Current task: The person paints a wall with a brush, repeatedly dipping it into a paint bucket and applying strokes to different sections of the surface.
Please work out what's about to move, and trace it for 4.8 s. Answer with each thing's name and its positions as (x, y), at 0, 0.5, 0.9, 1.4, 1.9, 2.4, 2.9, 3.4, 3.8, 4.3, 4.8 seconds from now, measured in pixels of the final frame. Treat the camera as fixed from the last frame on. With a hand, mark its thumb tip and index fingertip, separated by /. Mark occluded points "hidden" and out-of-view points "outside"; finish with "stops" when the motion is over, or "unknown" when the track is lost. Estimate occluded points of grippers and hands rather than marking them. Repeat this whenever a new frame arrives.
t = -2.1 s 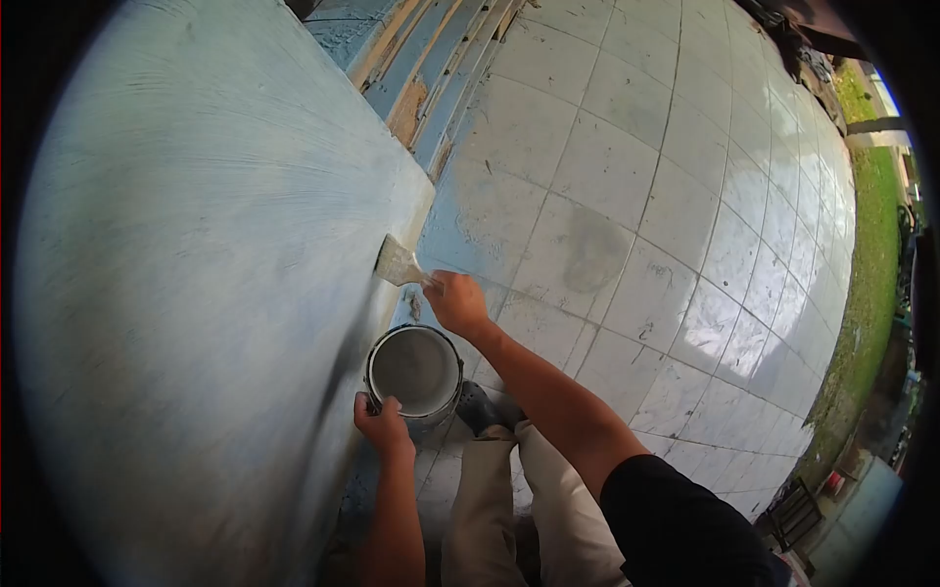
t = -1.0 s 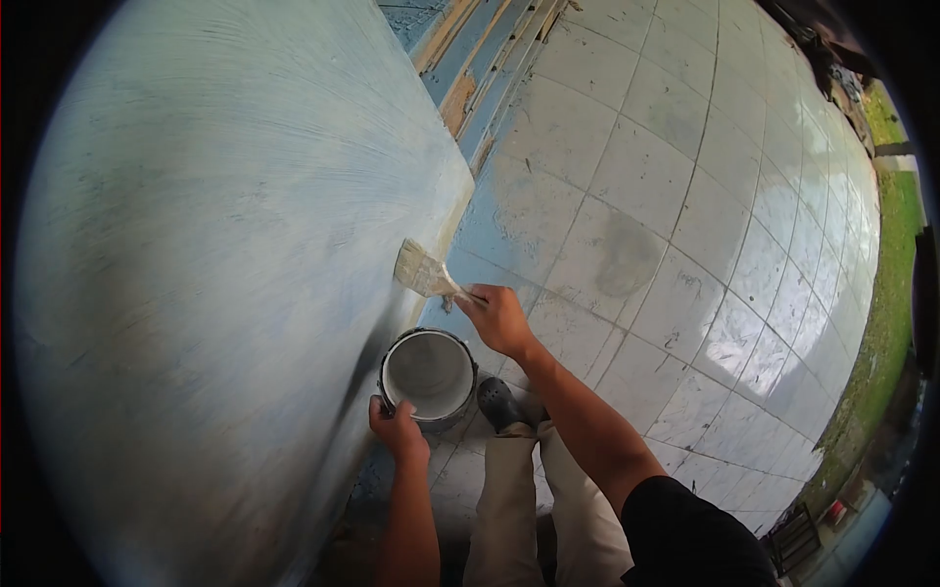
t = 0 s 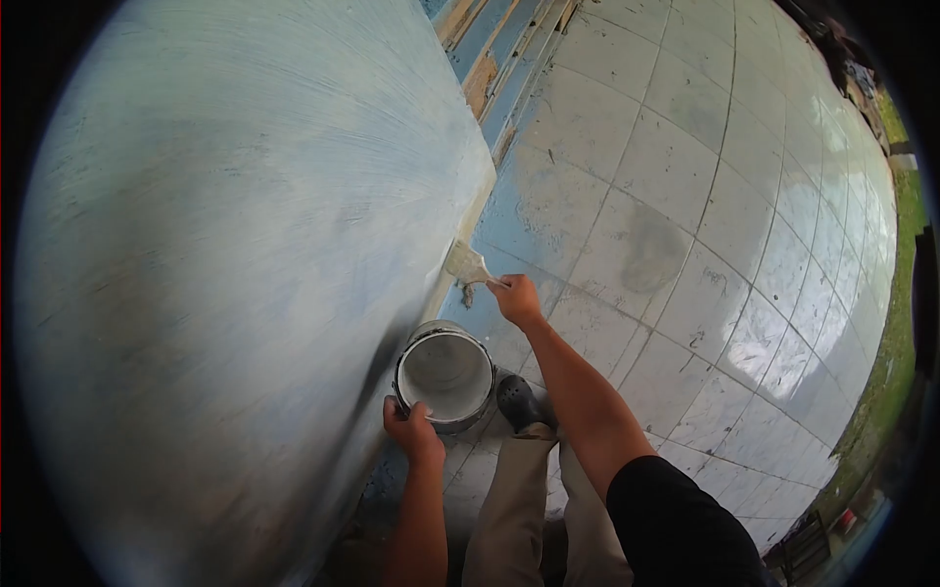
wide paint brush: (472, 266) (414, 318) (466, 261) (443, 262) (440, 271) (473, 269) (367, 368) (402, 307) (390, 315) (427, 276) (491, 225)
small grey paint bucket: (444, 376) (447, 395) (455, 383) (461, 372) (462, 358) (455, 374) (445, 376) (440, 380) (459, 386) (454, 388) (469, 348)
left hand: (422, 408)/(410, 399) (428, 427)/(416, 418) (432, 415)/(420, 404) (438, 400)/(427, 388) (437, 385)/(422, 385) (428, 402)/(418, 390) (430, 412)/(416, 411) (424, 411)/(412, 409) (430, 418)/(413, 421) (427, 419)/(407, 423) (439, 378)/(426, 377)
right hand: (486, 284)/(494, 290) (453, 331)/(449, 331) (482, 278)/(490, 283) (467, 280)/(465, 282) (473, 293)/(478, 298) (485, 285)/(493, 293) (420, 391)/(424, 380) (441, 346)/(458, 355) (445, 333)/(457, 333) (469, 310)/(475, 316) (508, 245)/(517, 256)

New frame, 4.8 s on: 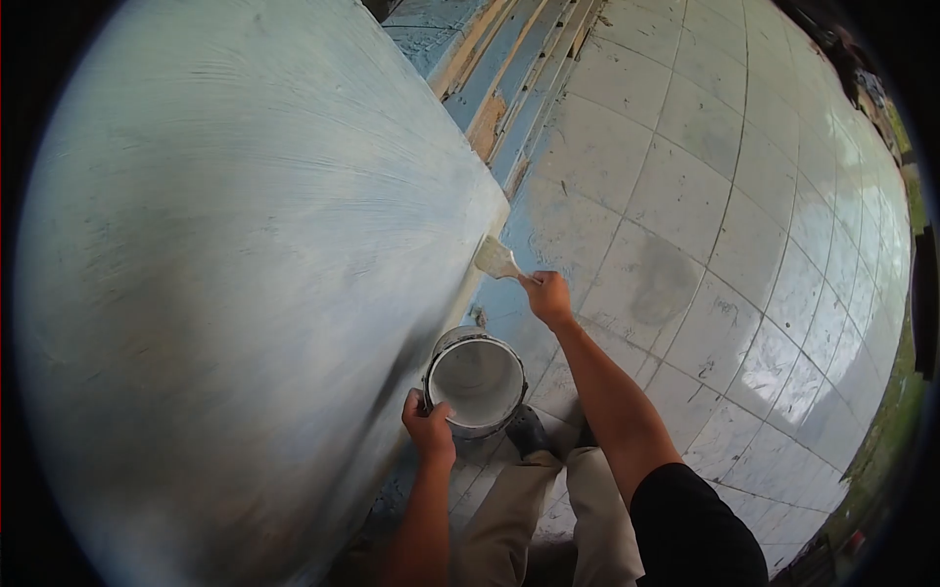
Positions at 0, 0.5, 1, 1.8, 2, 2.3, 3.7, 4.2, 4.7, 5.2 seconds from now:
wide paint brush: (501, 261) (426, 284) (488, 256) (581, 277) (626, 343) (596, 343) (565, 304) (522, 227) (532, 213) (528, 217)
small grey paint bucket: (474, 382) (487, 387) (485, 361) (517, 334) (541, 330) (552, 336) (491, 374) (493, 347) (509, 306) (504, 305)
left hand: (445, 408)/(432, 406) (464, 406)/(451, 408) (456, 389)/(445, 383) (485, 355)/(468, 367) (504, 348)/(486, 359) (506, 351)/(494, 357) (456, 393)/(443, 391) (462, 374)/(448, 372) (482, 332)/(462, 337) (479, 335)/(461, 339)
right hand: (516, 281)/(526, 291) (481, 313)/(485, 314) (511, 272)/(521, 282) (636, 317)/(630, 303) (673, 379)/(672, 361) (623, 376)/(616, 355) (592, 345)/(581, 347) (536, 251)/(537, 258) (548, 233)/(549, 243) (546, 233)/(546, 242)

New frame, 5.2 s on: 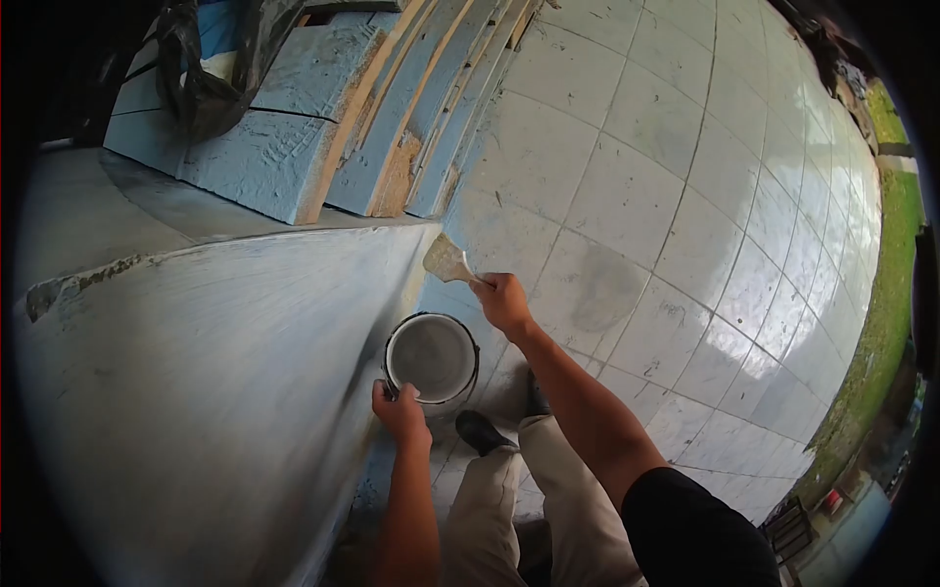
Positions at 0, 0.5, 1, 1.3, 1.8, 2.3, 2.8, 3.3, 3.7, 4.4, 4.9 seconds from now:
wide paint brush: (451, 264) (441, 279) (452, 312) (486, 420) (468, 402) (468, 420) (508, 379) (443, 263) (444, 283) (399, 286) (435, 252)
small grey paint bucket: (432, 358) (433, 369) (426, 374) (442, 384) (430, 411) (434, 415) (434, 394) (425, 373) stops
left hand: (412, 389)/(395, 395) (415, 403)/(397, 409) (399, 407)/(382, 415) (406, 407)/(389, 418) (404, 432)/(388, 448) (400, 432)/(388, 444) (405, 421)/(389, 434) (403, 407)/(385, 414) (409, 407)/(391, 409) (412, 403)/(395, 401) (410, 401)/(400, 389)
right hand: (469, 282)/(471, 288) (471, 303)/(474, 306) (505, 350)/(509, 351) (552, 456)/(554, 440) (484, 437)/(486, 423) (518, 451)/(517, 445) (543, 424)/(533, 425) (475, 292)/(474, 290) (476, 315)/(478, 318) (451, 321)/(450, 303) (454, 267)/(461, 274)

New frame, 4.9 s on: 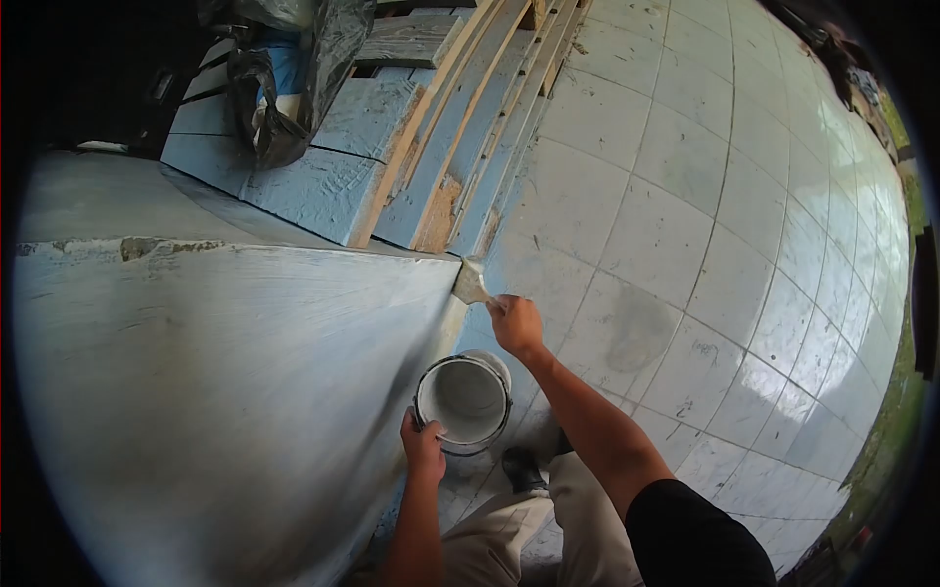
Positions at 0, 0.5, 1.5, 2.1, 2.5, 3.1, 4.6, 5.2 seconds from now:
wide paint brush: (473, 288) (435, 316) (442, 324) (478, 323) (404, 383) (457, 320) (449, 338) (432, 344)
small grey paint bucket: (464, 399) (470, 425) (449, 446) (467, 445) (454, 447) (444, 443) (447, 446) (453, 450)
left hand: (441, 425)/(432, 413) (443, 450)/(432, 442) (422, 467)/(412, 461) (434, 463)/(426, 457) (429, 466)/(416, 465) (422, 464)/(412, 457) (424, 467)/(412, 464) (427, 472)/(415, 463)
right hand: (490, 302)/(496, 309) (472, 336)/(472, 332) (460, 344)/(470, 347) (494, 338)/(501, 343) (451, 401)/(448, 400) (469, 341)/(476, 348) (472, 358)/(477, 362) (446, 367)/(456, 373)

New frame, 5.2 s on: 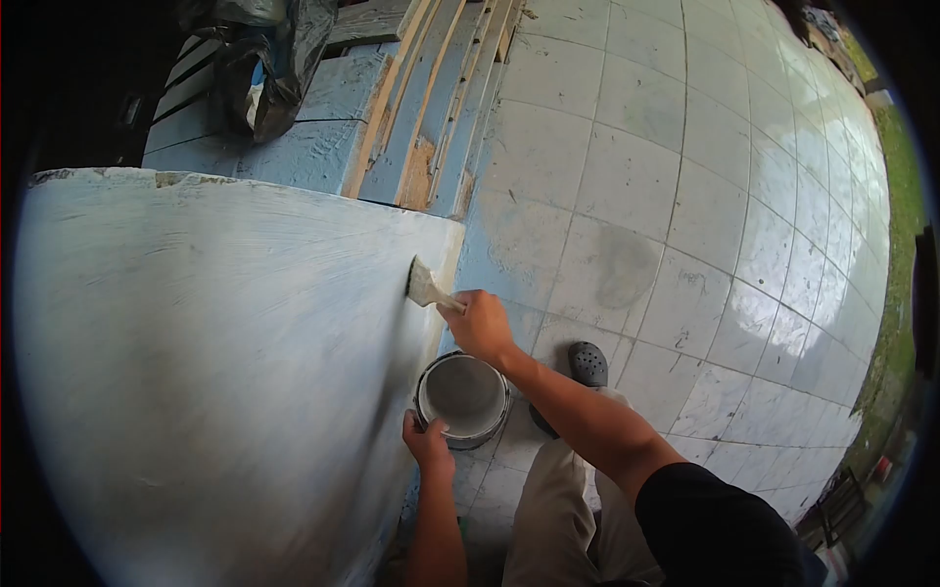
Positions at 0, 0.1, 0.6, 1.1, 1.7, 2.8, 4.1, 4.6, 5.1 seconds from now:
wide paint brush: (427, 289) (405, 314) (453, 271) (417, 277) (454, 248) (402, 331) (351, 345) (429, 250) (397, 311)
small grey paint bucket: (463, 396) (459, 403) (447, 396) (453, 398) (447, 393) (441, 481) (456, 480) (475, 448) (471, 449)
left hand: (441, 423)/(428, 416) (437, 428)/(424, 424) (422, 419)/(413, 402) (429, 421)/(418, 408) (419, 419)/(411, 402) (429, 512)/(412, 512) (452, 517)/(432, 512) (468, 482)/(453, 485) (469, 488)/(452, 492)
right hand: (443, 308)/(454, 315) (438, 337)/(453, 344) (476, 287)/(484, 293) (447, 299)/(462, 307) (482, 264)/(492, 271) (419, 355)/(434, 365) (410, 372)/(436, 379) (473, 267)/(485, 279) (440, 329)/(466, 341)

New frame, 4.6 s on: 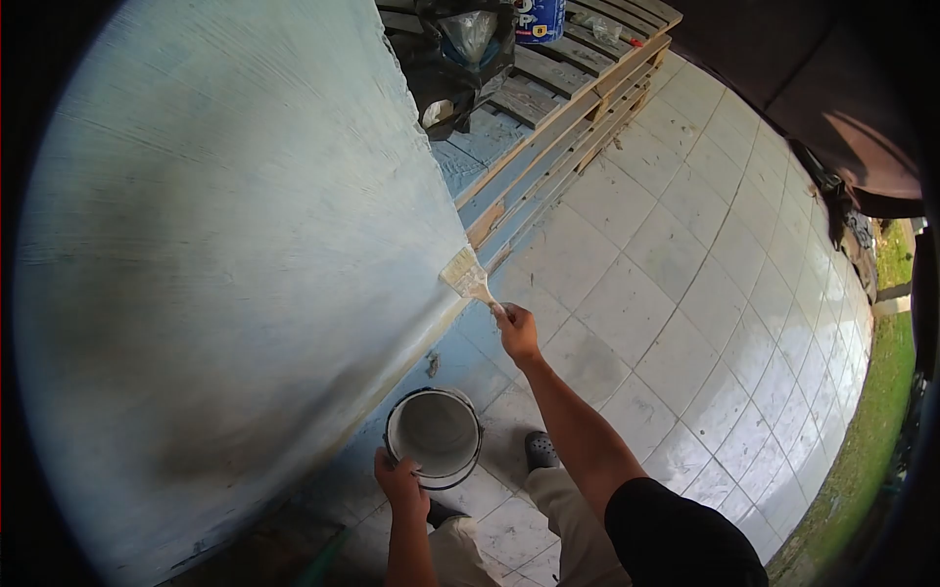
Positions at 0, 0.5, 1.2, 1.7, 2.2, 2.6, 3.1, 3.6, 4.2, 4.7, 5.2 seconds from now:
wide paint brush: (470, 279) (437, 302) outside hidden hidden hidden hidden hidden outside (332, 470) (301, 453)
small grey paint bucket: (433, 434) (433, 431) outside hidden hidden hidden hidden hidden outside outside (284, 554)
left hand: (413, 460)/(400, 457) (415, 461)/(400, 459) outside unknown
right hand: (495, 306)/(496, 320) (462, 329)/(472, 348) outside unknown

